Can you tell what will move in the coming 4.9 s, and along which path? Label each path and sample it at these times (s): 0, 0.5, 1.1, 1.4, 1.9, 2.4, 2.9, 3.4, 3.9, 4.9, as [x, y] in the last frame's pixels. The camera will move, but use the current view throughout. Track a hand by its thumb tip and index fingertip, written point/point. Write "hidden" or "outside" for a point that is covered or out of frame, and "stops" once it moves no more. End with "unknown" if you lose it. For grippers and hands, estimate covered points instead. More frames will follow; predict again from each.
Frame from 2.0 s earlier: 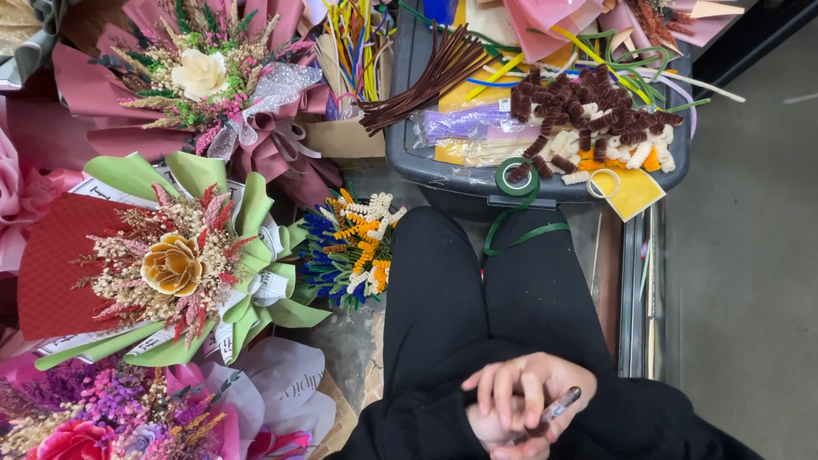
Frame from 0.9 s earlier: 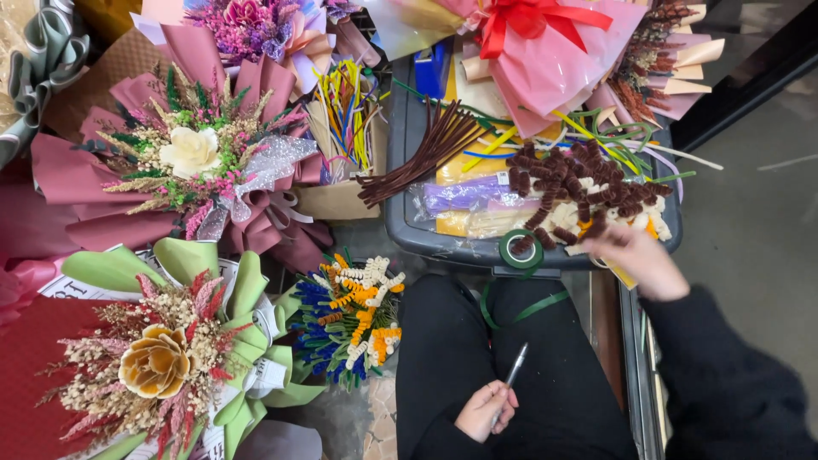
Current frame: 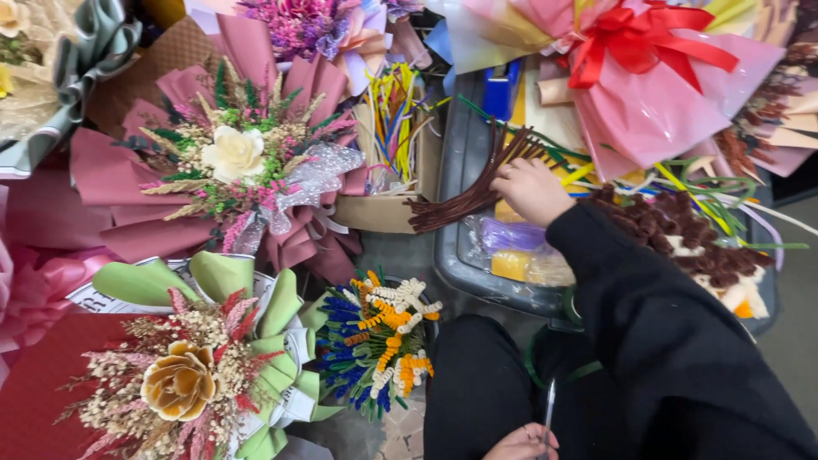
clear pen: [547, 424] [554, 424] [527, 395] [515, 353] [560, 397] outside outside outside outside outside
brown pipe cleaner: hidden hidden [572, 204] [583, 307] [599, 451] [601, 458] outside [762, 374] outside outside
left hand: [544, 447]/[557, 441] [551, 438]/[561, 434] [526, 405]/[537, 401] [508, 366]/[521, 360] [545, 409]/[564, 415] outside outside outside outside outside
right hand: [504, 194]/[498, 187] [500, 182]/[501, 179] [598, 218]/[595, 204] [644, 346]/[640, 329] outside/[629, 420] outside/[590, 454] outside outside outside outside

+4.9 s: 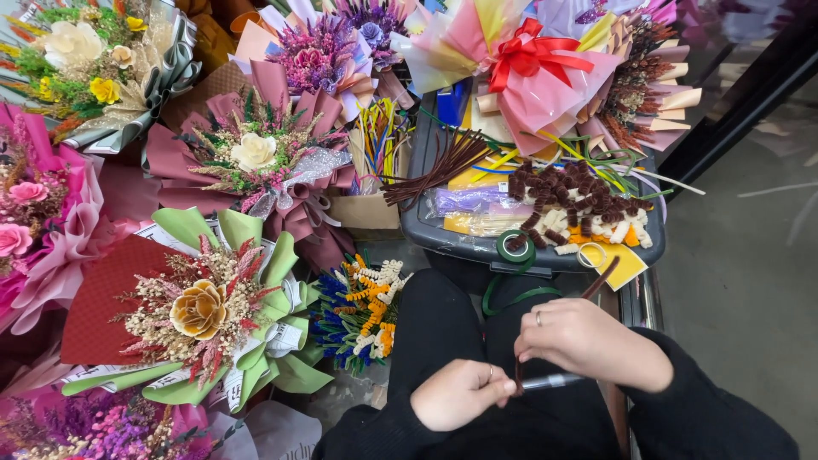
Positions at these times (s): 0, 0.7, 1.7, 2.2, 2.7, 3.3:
clear pen: [530, 385] [537, 393] [492, 324] [502, 361] [524, 376] [509, 345]
brown pipe cleaner: [519, 368] [525, 377] [498, 342] [502, 363] [517, 371] [503, 349]
left hand: [505, 384]/[500, 403] [509, 390]/[502, 410] [475, 343]/[473, 356] [486, 367]/[479, 376] [494, 378]/[488, 399] [483, 354]/[482, 376]
right hand: [531, 358]/[523, 355] [529, 359]/[529, 359] [526, 366]/[520, 363] [542, 349]/[536, 344] [530, 344]/[519, 340] [527, 363]/[518, 353]

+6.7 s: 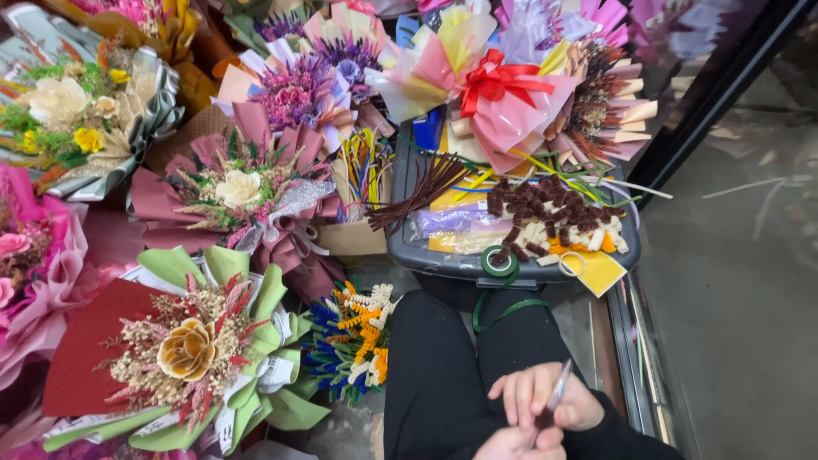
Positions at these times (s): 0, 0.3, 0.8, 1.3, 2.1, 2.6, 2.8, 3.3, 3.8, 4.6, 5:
clear pen: [547, 411] [510, 385] [512, 372] [497, 378] [515, 385] [512, 378] [507, 372] [465, 330] [486, 346] [532, 406] [494, 377]
brown pipe cleaner: [544, 418] [513, 369] [514, 364] [552, 238] hidden hidden hidden hidden hidden hidden hidden
brown pipe cleaner: hidden hidden hidden hidden hidden [389, 212] [389, 225] [486, 350] [487, 367] [514, 391] [559, 292]
left hand: [531, 415]/[541, 443] [498, 366]/[518, 403] [489, 367]/[519, 399] [492, 376]/[503, 392] [509, 392]/[520, 391] [509, 382]/[519, 382] [502, 381]/[513, 375] [457, 356]/[461, 340] [463, 359]/[481, 370] [497, 405]/[502, 423] [485, 380]/[479, 393]
right hand: [559, 418]/[539, 411] [550, 367]/[502, 342] [512, 385]/[494, 362] [547, 250]/[561, 257] [419, 227]/[412, 225] [402, 220]/[398, 214] [402, 222]/[394, 214] [507, 365]/[501, 357] [505, 377]/[499, 367] [516, 385]/[516, 389] [498, 360]/[497, 351]

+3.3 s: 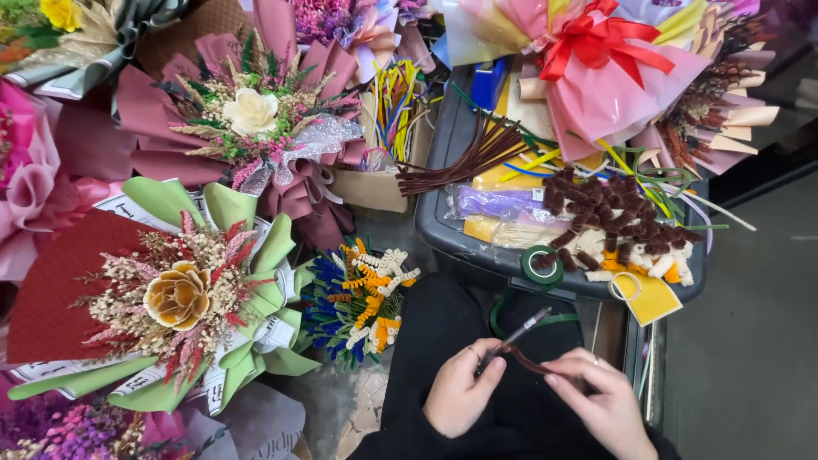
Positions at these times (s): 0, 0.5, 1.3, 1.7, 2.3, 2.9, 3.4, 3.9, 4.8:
clear pen: [511, 339] [539, 368] [588, 450] [543, 403] [563, 421] [536, 367] [529, 380] [553, 416] [532, 372]
brown pipe cleaner: [530, 364] [532, 386] [568, 427] [647, 330] [543, 420] [528, 379] [653, 372] [545, 401] [529, 376]
left hand: [499, 367]/[503, 348] [510, 377]/[527, 392] [547, 441]/outside [533, 406]/[521, 417] [530, 416]/[525, 442] [510, 375]/[508, 388] [514, 380]/[506, 393] [527, 413]/[519, 427] [506, 375]/[497, 390]
right hand: [551, 384]/[545, 374] [548, 398]/[543, 387] [571, 422]/[569, 425] [559, 394]/[560, 384] [557, 409]/[542, 408] [538, 399]/[526, 391] [558, 402]/[557, 392] [559, 384]/[555, 382] [565, 387]/[561, 381]

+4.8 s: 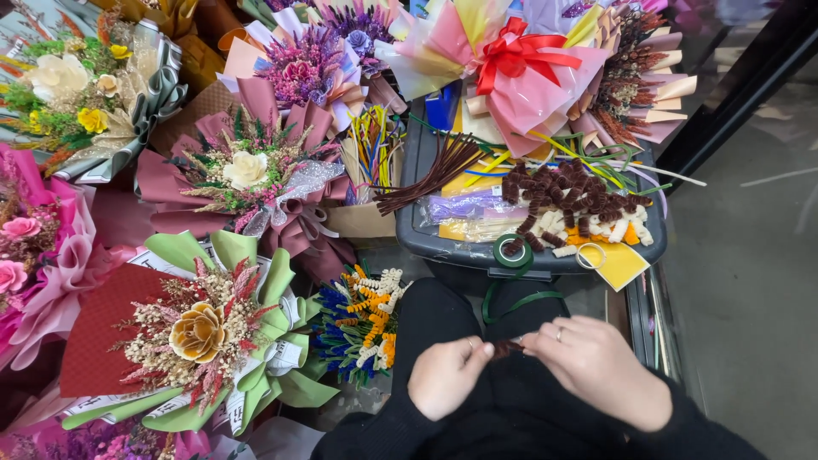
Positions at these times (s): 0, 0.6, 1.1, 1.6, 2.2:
clear pen: [510, 346] [507, 354] [517, 366] [494, 334] [501, 354]
brown pipe cleaner: [504, 348] [499, 359] [506, 369] [496, 337] [500, 355]
left hand: [486, 351]/[482, 369] [482, 360]/[476, 380] [488, 367]/[480, 394] [473, 343]/[468, 369] [479, 358]/[474, 376]
right hand: [533, 351]/[528, 345] [528, 352]/[526, 348] [513, 358]/[504, 355] [531, 358]/[520, 346] [526, 358]/[516, 343]

